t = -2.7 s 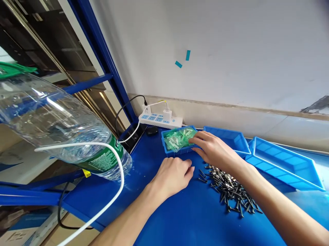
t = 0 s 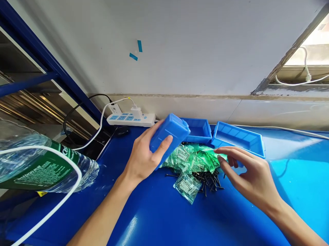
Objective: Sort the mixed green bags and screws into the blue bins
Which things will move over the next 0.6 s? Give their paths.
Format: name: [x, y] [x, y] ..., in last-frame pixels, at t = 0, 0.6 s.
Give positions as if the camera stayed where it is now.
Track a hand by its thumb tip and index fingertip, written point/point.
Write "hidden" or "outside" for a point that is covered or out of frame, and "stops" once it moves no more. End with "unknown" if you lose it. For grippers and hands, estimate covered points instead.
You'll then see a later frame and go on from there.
blue plastic bin: [169, 137] [140, 128]
left hand: [171, 134]/[165, 120] [122, 125]/[95, 98]
right hand: [221, 156]/[214, 156] [162, 136]/[160, 139]

